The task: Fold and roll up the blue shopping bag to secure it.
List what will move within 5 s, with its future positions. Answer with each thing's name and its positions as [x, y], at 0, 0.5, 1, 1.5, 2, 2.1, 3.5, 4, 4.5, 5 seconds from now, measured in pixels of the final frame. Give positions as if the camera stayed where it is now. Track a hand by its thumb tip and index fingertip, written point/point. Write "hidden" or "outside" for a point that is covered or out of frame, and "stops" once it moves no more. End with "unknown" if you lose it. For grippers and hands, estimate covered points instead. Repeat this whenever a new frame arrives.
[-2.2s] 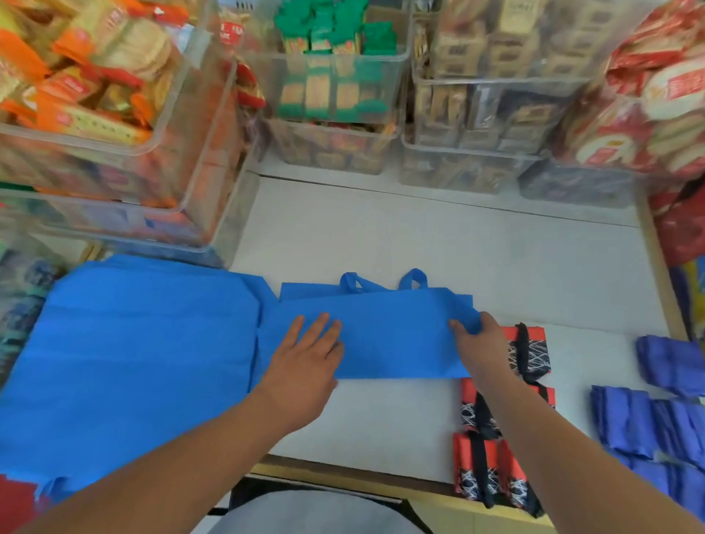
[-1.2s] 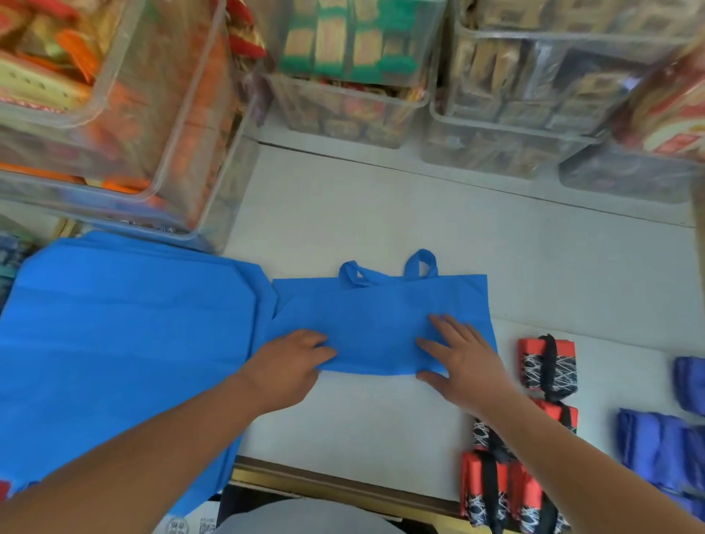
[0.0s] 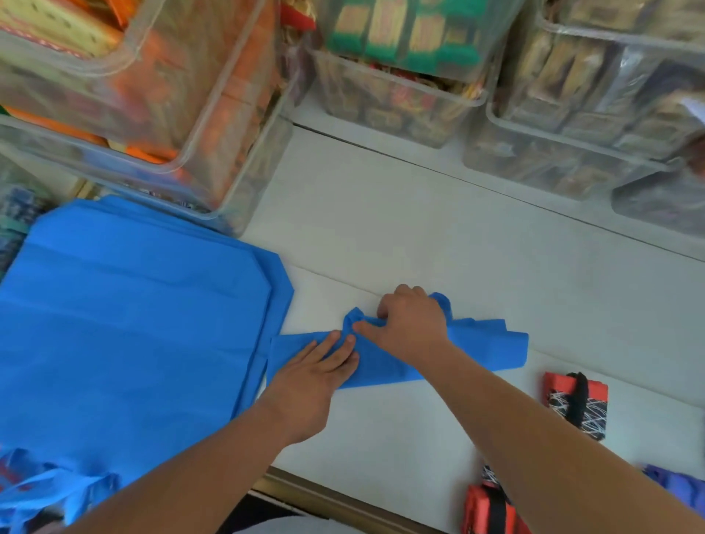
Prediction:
blue shopping bag: [397, 352] [396, 354] [397, 333] [390, 332] [384, 336] [379, 332] [367, 346] [364, 346] [364, 364] [364, 366]
left hand: [327, 381]/[356, 343] [333, 388]/[355, 343] [353, 411]/[361, 354] [319, 439]/[344, 393] [351, 475]/[336, 407] [348, 459]/[335, 409] [352, 376]/[338, 318] [354, 403]/[355, 361] [350, 393]/[340, 384] [359, 344]/[339, 337]
right hand: [358, 322]/[383, 320] [390, 290]/[382, 258] [408, 339]/[439, 315] [390, 314]/[417, 277] [362, 361]/[385, 329] [353, 386]/[365, 361] [375, 329]/[384, 280] [356, 286]/[359, 279] [367, 325]/[368, 316] [371, 347]/[372, 336]

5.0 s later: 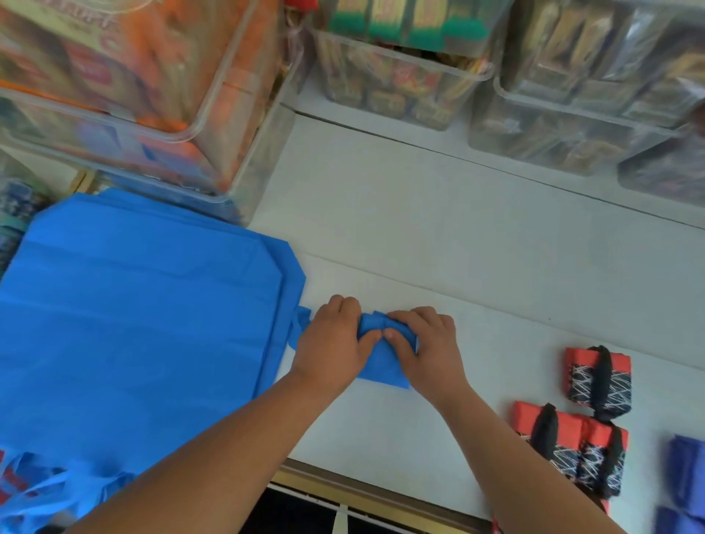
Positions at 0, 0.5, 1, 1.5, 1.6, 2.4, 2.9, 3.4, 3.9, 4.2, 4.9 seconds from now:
blue shopping bag: [383, 350] [402, 344] [403, 356] [402, 355] [402, 356] [397, 358] [397, 351] [392, 355] [397, 358] [395, 389] [509, 442]
left hand: [377, 327]/[356, 322] [389, 372]/[389, 359] [327, 374]/[347, 358] [366, 414]/[373, 384] [362, 403]/[367, 377] [311, 345]/[313, 363] [319, 319]/[314, 338] [316, 313]/[307, 330] [312, 314]/[305, 330] [351, 344]/[338, 358] [475, 434]/[456, 382]
right hand: [391, 329]/[390, 319] [398, 342]/[397, 320] [393, 342]/[406, 309] [386, 347]/[402, 309] [392, 349]/[404, 309] [382, 346]/[403, 309] [363, 348]/[398, 310] [392, 341]/[402, 309] [392, 342]/[410, 342] [400, 414]/[409, 374] [491, 441]/[523, 418]

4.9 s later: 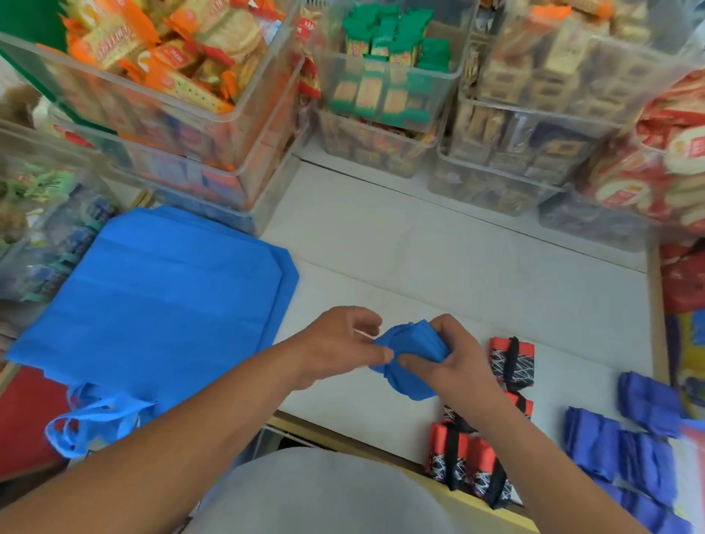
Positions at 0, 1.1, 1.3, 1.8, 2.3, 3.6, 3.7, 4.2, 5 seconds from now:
blue shopping bag: [412, 358] [409, 381] [421, 376] [413, 389] [403, 375] [379, 391] [361, 393] [338, 384] [353, 410]
blue shopping bag: [160, 308] [160, 308] [160, 308] [160, 308] [160, 308] [160, 308] [160, 308] [160, 308] [177, 308]
left hand: [390, 348]/[386, 326] [397, 358]/[394, 370] [400, 353]/[396, 360] [393, 355]/[384, 362] [385, 339]/[381, 344] [364, 376]/[358, 345] [350, 383]/[346, 358] [258, 375]/[247, 367] [253, 354]/[255, 362]
right hand: [402, 358]/[421, 344] [403, 391]/[406, 352] [408, 383]/[411, 354] [407, 382]/[400, 370] [392, 372]/[396, 353] [394, 361]/[398, 349] [381, 364]/[386, 346] [322, 382]/[338, 345] [317, 354]/[319, 329]

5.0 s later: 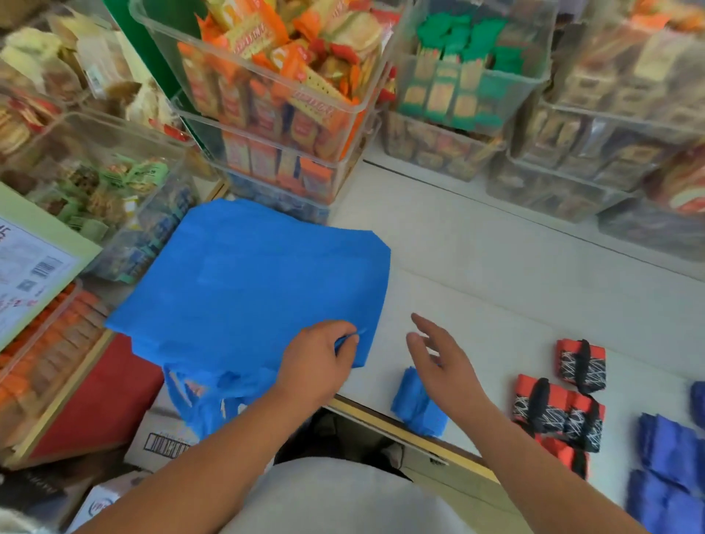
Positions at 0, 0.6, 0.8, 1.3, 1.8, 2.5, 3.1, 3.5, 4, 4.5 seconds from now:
blue shopping bag: [262, 292] [487, 296] [514, 296] [488, 299] [488, 283] [446, 286] [435, 295] [433, 293] [442, 292] [445, 301]
left hand: [353, 335]/[354, 343] [515, 331]/[499, 339] [480, 297]/[499, 305] [470, 342]/[470, 321] [411, 294]/[416, 275] [374, 258]/[370, 222] [383, 324]/[397, 293] [388, 313]/[399, 291] [402, 285]/[390, 295] [387, 282]/[396, 272]
right hand: [412, 340]/[411, 316] [537, 329]/[539, 331] [580, 320]/[580, 320] [486, 331]/[497, 338] [533, 321]/[532, 329] [538, 321]/[542, 335] [510, 303]/[534, 300] [441, 313]/[451, 290] [494, 330]/[496, 328] [507, 296]/[518, 303]

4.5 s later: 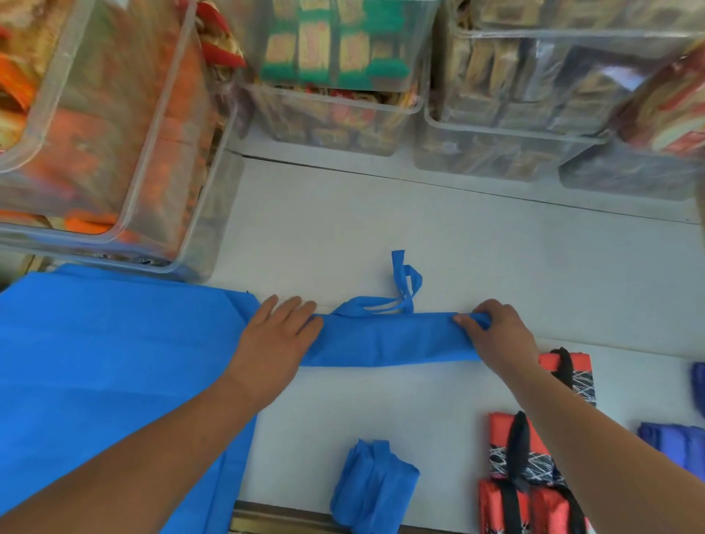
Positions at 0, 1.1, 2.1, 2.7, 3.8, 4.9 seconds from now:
blue shopping bag: [380, 339] [370, 342] [333, 353] [375, 319] [375, 321] [353, 360]
left hand: [299, 337]/[309, 317] [302, 360]/[305, 324] [279, 362]/[280, 359] [353, 372]/[367, 342] [359, 376]/[370, 337] [346, 334]/[337, 321]
right hand: [458, 314]/[473, 318] [397, 323]/[433, 286] [324, 401]/[324, 370] [370, 335]/[382, 323] [391, 271]/[403, 259] [357, 340]/[360, 332]

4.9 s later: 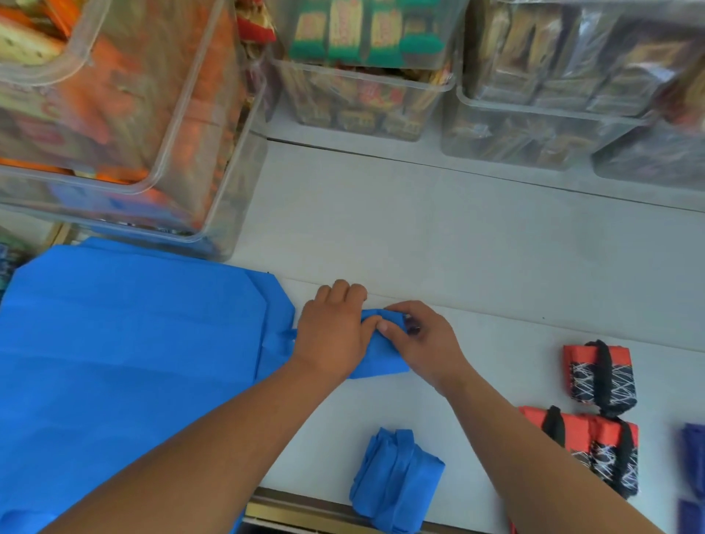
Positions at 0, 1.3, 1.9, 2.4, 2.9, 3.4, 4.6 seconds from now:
blue shopping bag: [377, 344] [363, 340] [355, 343] [384, 335] [400, 335] [400, 334] [393, 340]
left hand: [370, 316]/[360, 303] [349, 379]/[347, 325] [290, 331]/[288, 335] [300, 306]/[291, 330] [316, 321]/[309, 317] [303, 368]/[306, 357] [334, 313]/[327, 341]
right hand: [382, 322]/[385, 315] [359, 345]/[360, 306] [352, 347]/[358, 306] [369, 359]/[376, 313] [358, 334]/[386, 304] [357, 335]/[386, 303] [385, 325]/[386, 296]

